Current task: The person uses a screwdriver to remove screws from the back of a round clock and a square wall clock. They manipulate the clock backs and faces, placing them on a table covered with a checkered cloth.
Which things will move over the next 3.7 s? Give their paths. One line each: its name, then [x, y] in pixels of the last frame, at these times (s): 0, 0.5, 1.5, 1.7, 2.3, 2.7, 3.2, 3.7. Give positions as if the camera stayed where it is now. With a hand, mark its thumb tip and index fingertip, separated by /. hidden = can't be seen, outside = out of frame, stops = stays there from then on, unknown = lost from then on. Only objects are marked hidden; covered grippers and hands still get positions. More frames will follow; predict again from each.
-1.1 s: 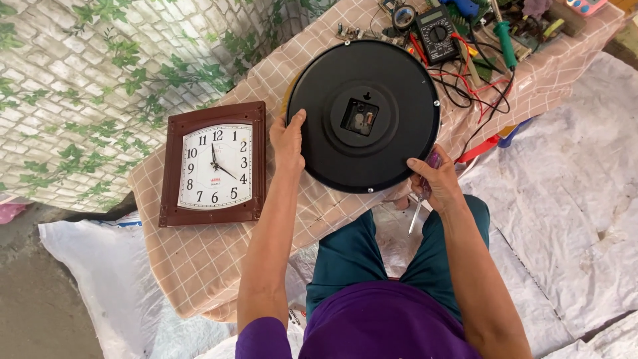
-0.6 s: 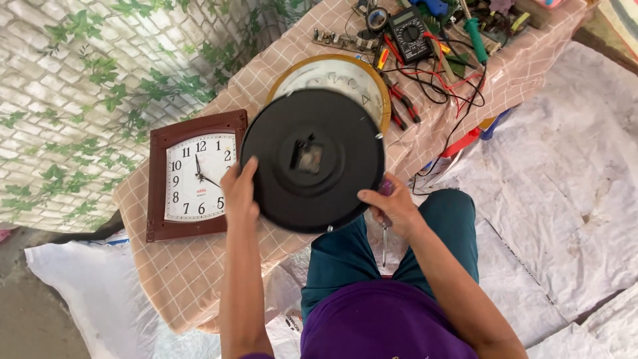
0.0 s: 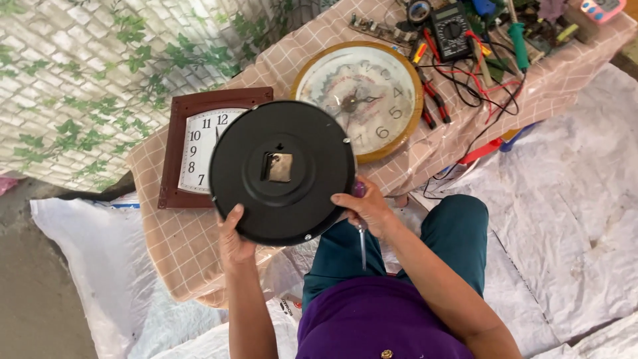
round black clock back: [282, 172] [226, 193] [234, 164] [219, 162] [183, 189] [182, 199] [227, 165] [316, 127]
round gold-rimmed clock: [356, 102] [356, 102] [357, 99] [365, 94] [366, 81] [368, 82] [358, 109] [371, 108]
purple-handled screwdriver: [361, 219] [362, 203] [402, 169] [420, 155] [425, 148] [429, 147] [410, 179] [430, 201]
left hand: [242, 203]/[228, 187] [196, 233]/[184, 224] [198, 207]/[187, 193] [184, 209]/[174, 194] [154, 244]/[144, 233] [154, 254]/[146, 242] [195, 211]/[176, 198] [280, 151]/[264, 140]
right hand: [330, 199]/[344, 192] [334, 164]/[338, 162] [389, 128]/[402, 136] [408, 113]/[421, 118] [419, 104]/[427, 103] [424, 107]/[434, 106] [395, 141]/[409, 148] [413, 160]/[416, 163]

